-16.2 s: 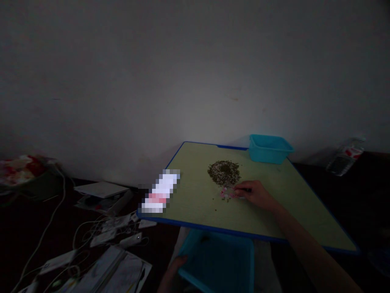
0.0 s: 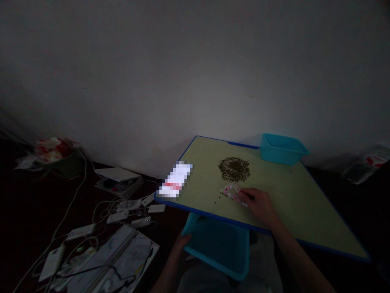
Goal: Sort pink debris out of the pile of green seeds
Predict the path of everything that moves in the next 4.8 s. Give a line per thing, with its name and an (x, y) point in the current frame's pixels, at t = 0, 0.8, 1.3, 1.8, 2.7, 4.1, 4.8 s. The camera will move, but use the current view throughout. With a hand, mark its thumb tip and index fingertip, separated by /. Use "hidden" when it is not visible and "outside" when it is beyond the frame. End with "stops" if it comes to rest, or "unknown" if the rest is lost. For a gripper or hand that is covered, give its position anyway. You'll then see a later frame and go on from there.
small pink and white plastic scraper: (233, 193) (232, 198) (246, 169) (246, 175) (240, 179) (249, 180) (247, 183)
blue plastic basket: (217, 244) hidden hidden (215, 251) (218, 251) (224, 251) (224, 251)
right hand: (241, 193)/(237, 193) (239, 198)/(235, 198) (254, 169)/(251, 170) (253, 173)/(249, 176) (246, 177)/(243, 180) (255, 178)/(253, 181) (253, 180)/(252, 185)

